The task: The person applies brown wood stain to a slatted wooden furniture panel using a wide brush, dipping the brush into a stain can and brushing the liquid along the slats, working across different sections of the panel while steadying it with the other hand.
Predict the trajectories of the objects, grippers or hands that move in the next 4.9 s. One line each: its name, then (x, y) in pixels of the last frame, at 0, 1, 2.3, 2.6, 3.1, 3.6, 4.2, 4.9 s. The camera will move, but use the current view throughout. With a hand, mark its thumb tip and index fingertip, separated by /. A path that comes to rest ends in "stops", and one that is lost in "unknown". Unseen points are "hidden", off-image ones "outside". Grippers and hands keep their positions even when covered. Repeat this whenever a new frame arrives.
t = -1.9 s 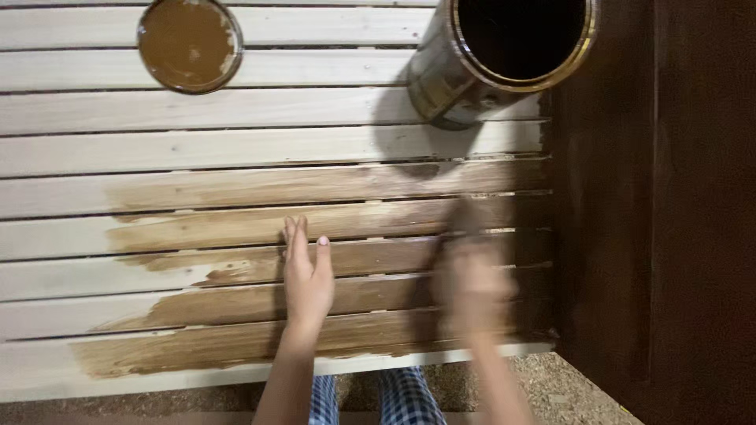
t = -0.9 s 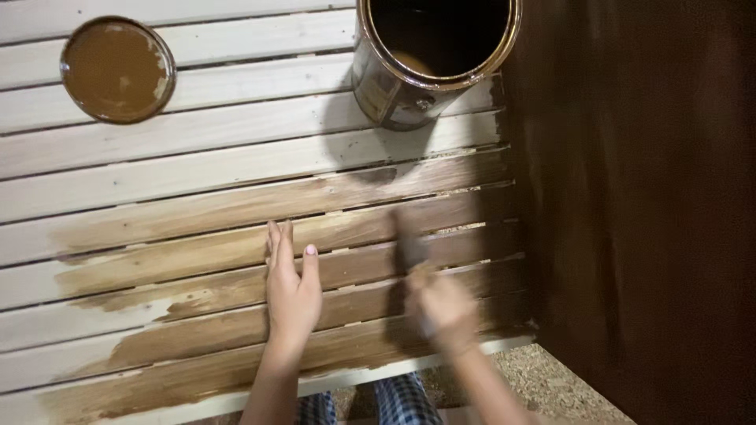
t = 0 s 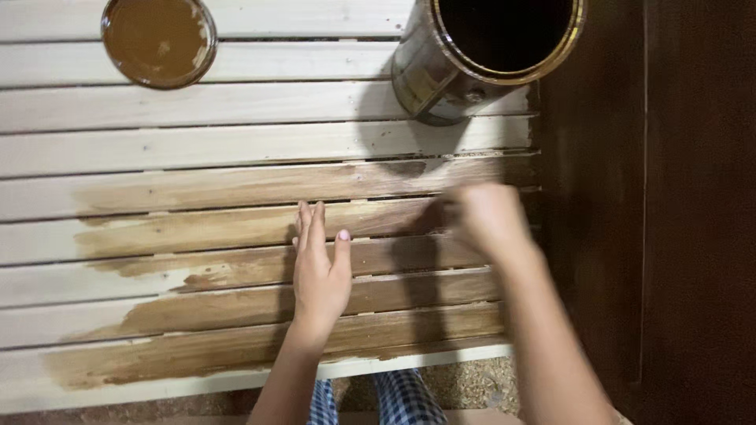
wide paintbrush with yellow and black handle: (446, 213) outside (189, 192) (367, 189) (105, 182) (356, 190) (238, 218) (71, 265)
left hand: (342, 233)/(318, 203) (376, 196)/(349, 161) (121, 289)/(96, 271) (98, 279)/(75, 260) (40, 254)/(18, 231) (33, 225)/(23, 201) outside outside
right hand: (457, 223)/(445, 203) (676, 8)/outside (212, 189)/(218, 182) (373, 186)/(385, 180) (121, 175)/(135, 170) (361, 187)/(373, 180) (247, 217)/(256, 208) (55, 294)/(52, 270)

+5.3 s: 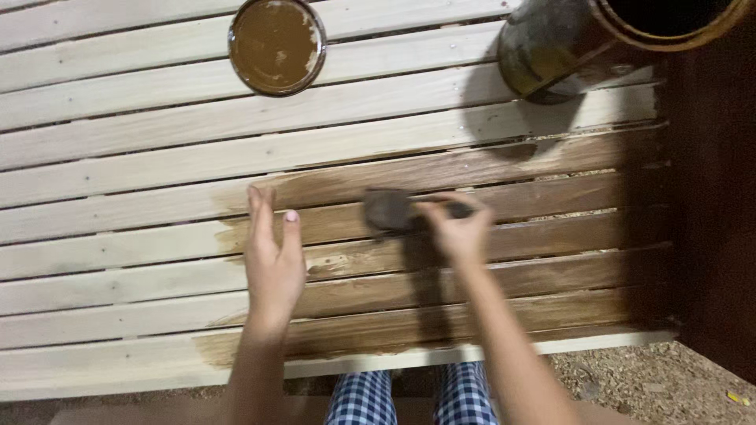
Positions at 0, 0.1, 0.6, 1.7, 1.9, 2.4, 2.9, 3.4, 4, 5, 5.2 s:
wide paintbrush with yellow and black handle: (412, 210) (481, 205) (539, 206) (711, 161) (571, 192) outside outside (699, 176) (691, 163) (649, 182) (468, 186)
left hand: (290, 210)/(269, 185) (313, 214)/(291, 188) (378, 206)/(351, 179) (475, 200)/(440, 175) (542, 191)/(505, 163) (563, 148)/(518, 115) (555, 178)/(511, 147) (554, 201)/(517, 172) (547, 198)/(510, 169) (485, 214)/(453, 189) (472, 216)/(440, 192)
right hand: (421, 207)/(435, 205) (492, 199)/(506, 197) (530, 235)/(511, 220) (685, 191)/(697, 166) (566, 225)/(572, 200) outside outside (724, 182)/(730, 181) (701, 165)/(711, 167) (631, 202)/(631, 183) (490, 216)/(479, 196)

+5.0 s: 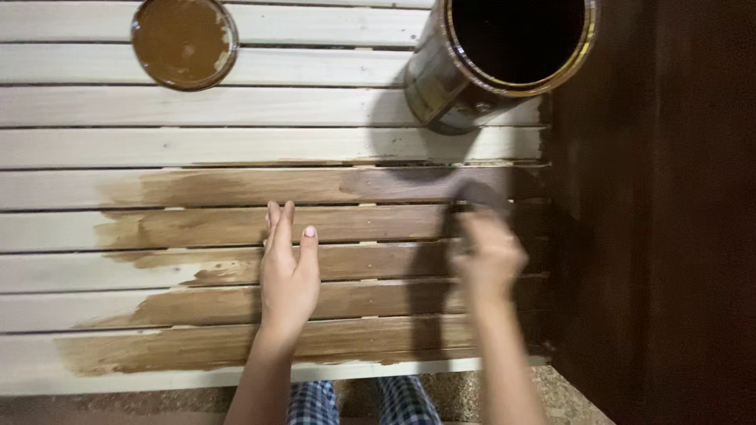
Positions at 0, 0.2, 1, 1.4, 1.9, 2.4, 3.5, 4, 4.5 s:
wide paintbrush with yellow and black handle: (475, 213) (317, 200) (393, 212) (540, 197) (510, 191) (548, 187) (525, 190) (478, 231) (530, 236)
open metal can of brown wood stain: (496, 52) (496, 52) (496, 52) (500, 41) (488, 48) (488, 47) (440, 30) stops
left hand: (309, 229)/(288, 201) (295, 229)/(273, 203) (390, 184)/(372, 159) (478, 143)/(462, 147) (493, 133)/(479, 151) (473, 118)/(460, 117) (450, 212)/(427, 178) (437, 228)/(423, 188) (366, 240)/(362, 196)
right hand: (463, 230)/(458, 212) (340, 232)/(325, 211) (399, 242)/(392, 228) (530, 215)/(531, 202) (512, 202)/(516, 189) (540, 211)/(542, 194) (512, 204)/(520, 191) (488, 242)/(490, 235) (499, 251)/(505, 229)

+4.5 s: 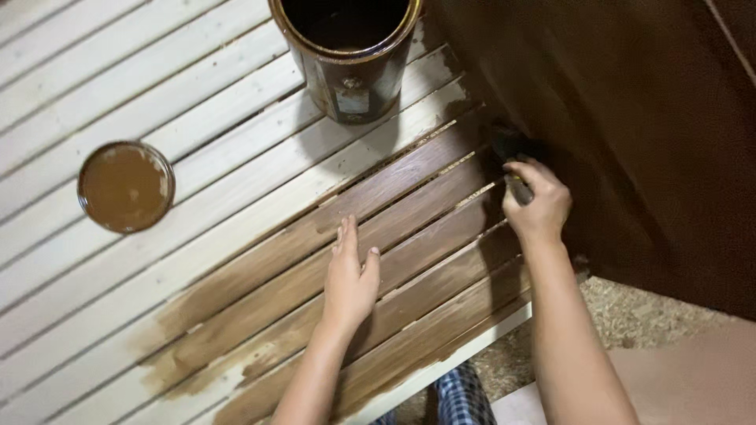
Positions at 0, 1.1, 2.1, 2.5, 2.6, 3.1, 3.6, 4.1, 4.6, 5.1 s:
wide paintbrush with yellow and black handle: (512, 162) (523, 179) (483, 225) (465, 276) (515, 260) (519, 281) (546, 246) (569, 242) (538, 282) (520, 355)
left hand: (373, 249)/(349, 214) (442, 244)/(442, 238) (411, 249)/(404, 226) (412, 263)/(404, 239) (413, 268)/(405, 243) (424, 276)/(420, 251) (456, 288)/(448, 263) (495, 297)/(483, 271) (507, 314)/(495, 286) (497, 323)/(481, 294)
right hand: (493, 190)/(487, 169) (520, 177)/(526, 185) (493, 229)/(499, 232) (478, 277)/(480, 282) (515, 267)/(513, 275) (517, 289)/(514, 300) (549, 249)/(550, 258) (564, 241)/(565, 247) (548, 282)/(552, 295) (528, 352)/(530, 366)

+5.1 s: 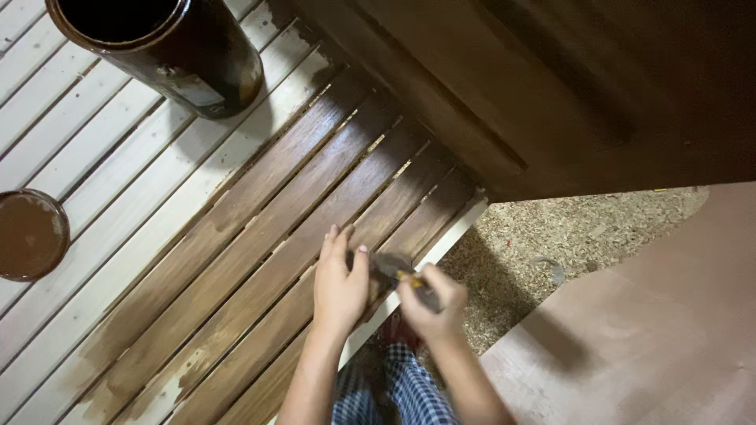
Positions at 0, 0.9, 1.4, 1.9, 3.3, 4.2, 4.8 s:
wide paintbrush with yellow and black handle: (404, 276) (238, 417) outside outside outside (263, 294) (455, 360)
left hand: (360, 248)/(348, 226) (156, 383)/(155, 343) outside outside (10, 362)/outside outside outside
right hand: (410, 271)/(416, 284) (229, 419)/outside outside outside outside (286, 324)/(291, 291) (468, 365)/(481, 364)

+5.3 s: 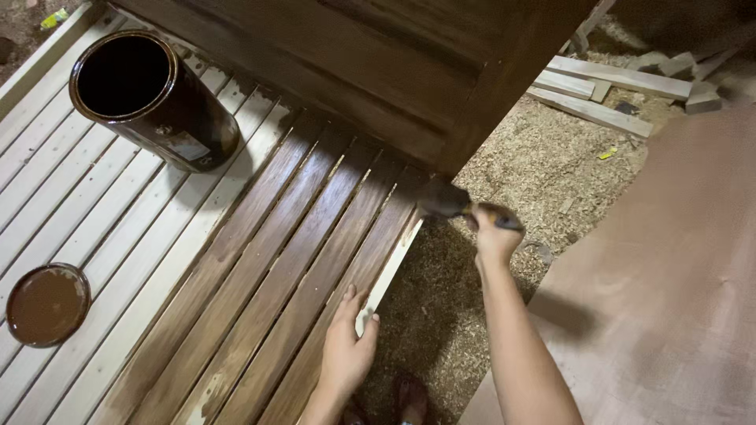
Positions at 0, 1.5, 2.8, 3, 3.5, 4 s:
wide paintbrush with yellow and black handle: (468, 209) (437, 230) outside (391, 364) (409, 344) (426, 325)
left hand: (373, 316)/(360, 290) (352, 315)/(339, 292) outside outside outside/(302, 405) outside/(304, 406)
right hand: (474, 213)/(476, 211) (446, 234)/(440, 233) outside (393, 359)/(398, 355) (415, 345)/(419, 345) (431, 324)/(434, 326)

